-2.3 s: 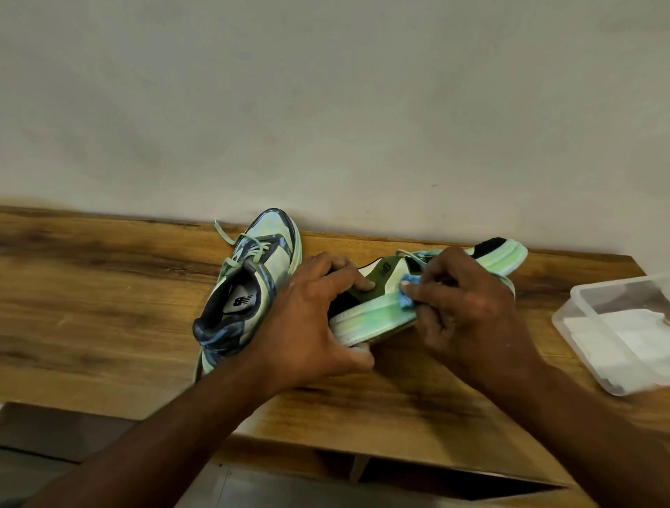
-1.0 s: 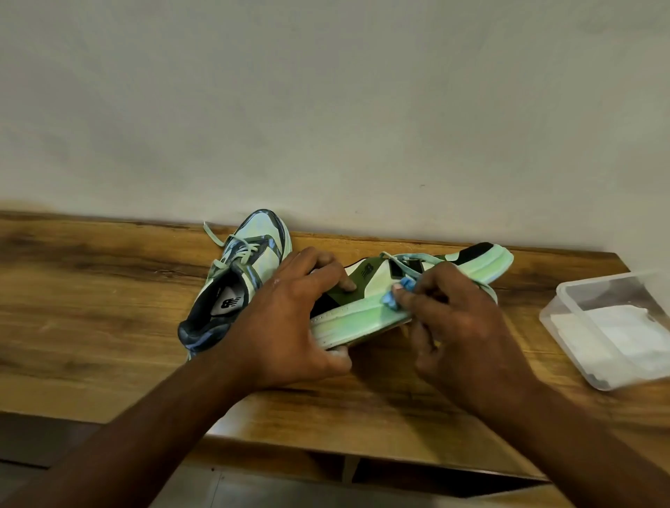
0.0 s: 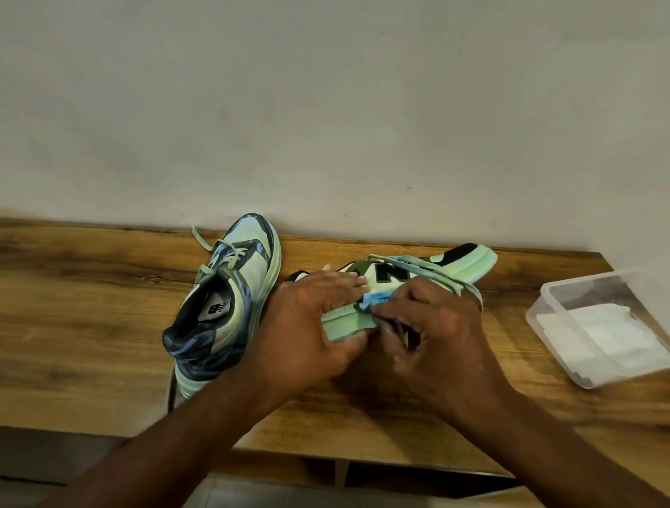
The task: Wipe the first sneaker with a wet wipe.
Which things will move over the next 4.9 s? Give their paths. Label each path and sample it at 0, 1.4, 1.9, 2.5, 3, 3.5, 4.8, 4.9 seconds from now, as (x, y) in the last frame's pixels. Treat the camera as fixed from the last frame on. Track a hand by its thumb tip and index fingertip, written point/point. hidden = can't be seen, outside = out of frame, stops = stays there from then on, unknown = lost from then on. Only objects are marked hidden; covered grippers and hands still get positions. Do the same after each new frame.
mint, olive and black sneaker: (382, 285) (387, 291) (392, 288) (391, 279) (390, 284) (389, 285) (403, 288) (399, 284)
light blue wet wipe: (375, 302) (423, 287) (427, 275) (378, 295) (421, 276) (421, 277) (454, 279) (426, 288)
left hand: (371, 331)/(369, 284) (377, 337)/(371, 287) (379, 339)/(373, 290) (368, 332)/(369, 285) (374, 330)/(368, 285) (375, 335)/(370, 289) (414, 345)/(406, 287) (409, 336)/(408, 285)
right hand: (380, 334)/(370, 310) (420, 308)/(425, 303) (426, 297)/(432, 292) (378, 336)/(376, 325) (419, 303)/(423, 298) (422, 310)/(414, 296) (457, 297)/(455, 279) (434, 315)/(429, 296)

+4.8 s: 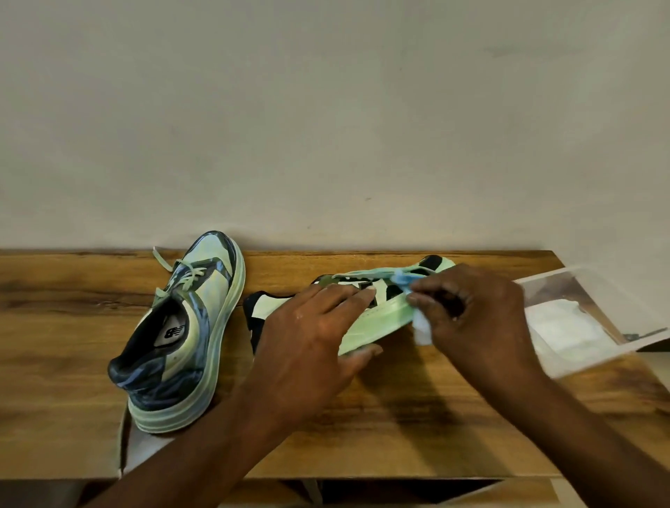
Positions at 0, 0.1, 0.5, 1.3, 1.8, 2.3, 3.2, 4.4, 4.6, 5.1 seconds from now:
mint, olive and black sneaker: (361, 299) (357, 295) (358, 293) (359, 298) (359, 297) (347, 305) (333, 308) stops
light blue wet wipe: (408, 287) (382, 297) (385, 294) (427, 277) (420, 280) (405, 295) (402, 288) (404, 287) (370, 290) (370, 295)
left hand: (374, 355)/(364, 297) (369, 346)/(366, 296) (372, 344)/(370, 300) (375, 344)/(370, 300) (375, 343)/(372, 300) (357, 354)/(360, 312) (340, 353)/(343, 315) (334, 349)/(338, 309) stops
right hand: (412, 304)/(409, 287) (392, 323)/(385, 306) (398, 316)/(393, 299) (435, 291)/(430, 277) (419, 304)/(417, 295) (401, 322)/(404, 313) (406, 308)/(406, 301) (413, 300)/(403, 292) (384, 307)/(375, 295) (389, 309)/(378, 299)

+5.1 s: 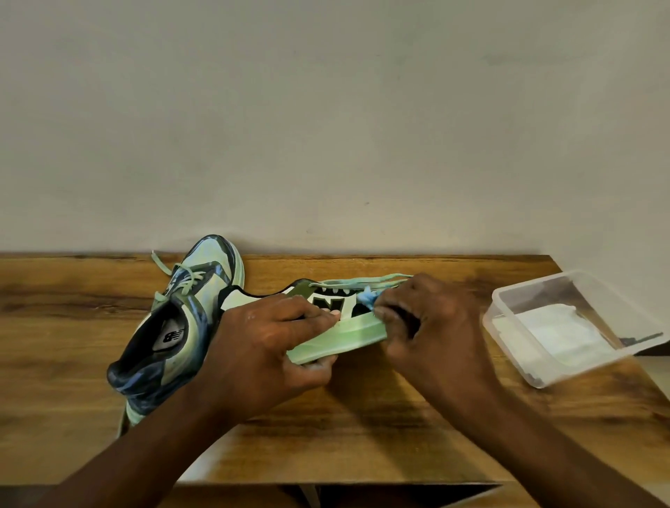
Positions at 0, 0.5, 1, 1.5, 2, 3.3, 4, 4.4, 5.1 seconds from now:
mint, olive and black sneaker: (327, 312) (327, 313) (327, 311) (325, 307) (325, 305) (325, 305) (341, 293) (348, 282) (335, 287)
light blue wet wipe: (367, 300) (369, 302) (381, 300) (402, 292) (422, 287) (391, 302) (452, 296) (455, 312) (441, 313)
left hand: (330, 356)/(335, 316) (332, 358)/(337, 319) (328, 354)/(335, 316) (325, 350)/(333, 310) (326, 345)/(333, 305) (323, 347)/(331, 310) (322, 328)/(336, 295) (320, 313)/(345, 272) (401, 344)/(410, 295)
right hand: (386, 314)/(375, 304) (385, 316)/(372, 314) (397, 314)/(384, 305) (415, 303)/(408, 292) (429, 291)/(422, 280) (405, 316)/(400, 300) (459, 305)/(453, 299) (458, 308)/(459, 300) (444, 315)/(446, 300)

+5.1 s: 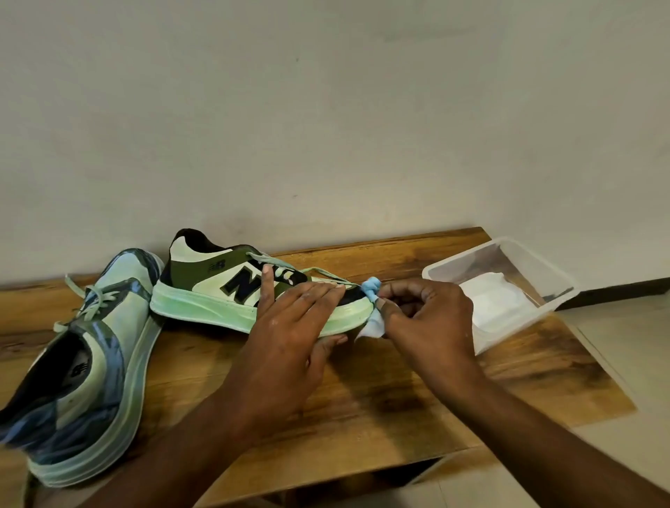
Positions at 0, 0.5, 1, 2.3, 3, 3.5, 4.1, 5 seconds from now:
mint, olive and black sneaker: (260, 288) (259, 289) (283, 284) (265, 293) (263, 314) (247, 318) (240, 305) (238, 298)
light blue wet wipe: (372, 299) (365, 298) (380, 300) (323, 381) (319, 385) (267, 417) (254, 357) (206, 379)
left hand: (335, 336)/(339, 285) (335, 337)/(340, 290) (335, 347)/(350, 306) (314, 386)/(321, 314) (292, 365)/(275, 338) (282, 378)/(239, 324) (240, 328)/(247, 324) (241, 320)/(240, 318)
right hand: (375, 300)/(375, 285) (368, 301)/(368, 286) (388, 307)/(383, 294) (331, 392)/(321, 385) (324, 392)/(322, 380) (276, 426)/(274, 414) (265, 379)/(260, 356) (216, 397)/(202, 387)

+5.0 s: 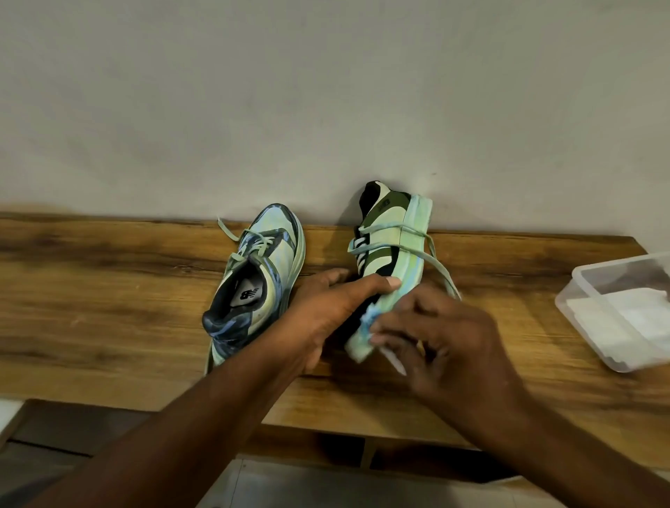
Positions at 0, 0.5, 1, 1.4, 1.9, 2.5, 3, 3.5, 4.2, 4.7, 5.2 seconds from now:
mint, olive and black sneaker: (389, 260) (399, 256) (399, 256) (403, 256) (404, 256) (411, 260) (427, 263) (420, 257) (434, 260) (447, 264) (437, 258)
light blue wet wipe: (373, 323) (383, 321) (386, 314) (375, 316) (376, 317) (428, 279) (430, 275) (416, 282) (427, 271) (426, 271) (446, 259)
left hand: (399, 280)/(380, 279) (407, 283)/(385, 277) (406, 283)/(385, 275) (413, 286)/(386, 273) (414, 285)/(387, 272) (404, 295)/(393, 275) (409, 305)/(403, 274) (390, 288)/(390, 269) (390, 286)/(397, 266) (397, 287)/(401, 264) (390, 267)/(397, 266)
right hand: (379, 340)/(371, 329) (387, 336)/(382, 322) (392, 336)/(385, 319) (392, 333)/(383, 321) (389, 338)/(382, 327) (429, 297)/(427, 281) (435, 301)/(433, 282) (424, 299)/(422, 285) (432, 283)/(432, 264) (436, 285)/(437, 265) (450, 276)/(450, 258)

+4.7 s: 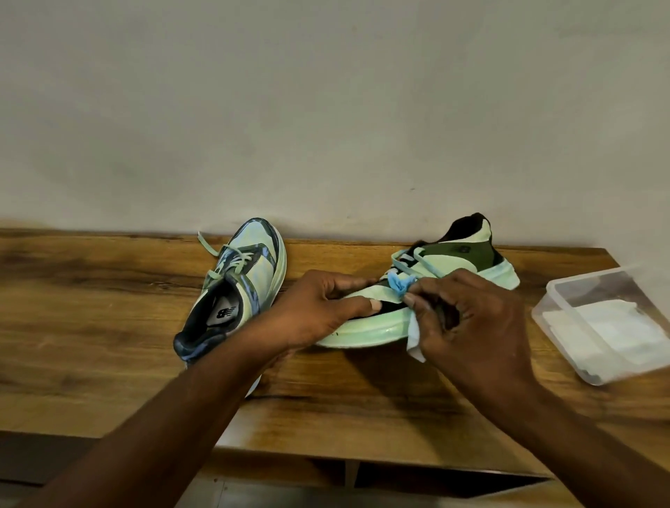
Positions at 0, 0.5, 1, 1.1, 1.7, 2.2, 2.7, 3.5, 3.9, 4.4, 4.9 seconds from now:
mint, olive and black sneaker: (424, 281) (414, 275) (414, 263) (414, 264) (424, 263) (421, 265) (421, 269) (421, 267) stops
light blue wet wipe: (403, 288) (423, 276) (421, 270) (421, 271) (395, 287) (406, 279) (444, 272) (433, 272) (431, 273) (464, 265) (479, 269)
left hand: (375, 304)/(380, 280) (368, 284)/(376, 282) (400, 309)/(384, 265) (394, 313)/(386, 277) (380, 310)/(381, 278) (376, 306)/(378, 274) (378, 308)/(381, 276) (377, 314)/(381, 280) (381, 305)/(383, 277) stops
right hand: (413, 303)/(413, 283) (427, 292)/(426, 275) (425, 283)/(426, 266) (425, 284)/(426, 267) (406, 304)/(403, 285) (417, 303)/(414, 278) (450, 288)/(449, 267) (433, 285)/(434, 273) (430, 289)/(432, 281) (452, 284)/(461, 282) (471, 273)/(471, 263)

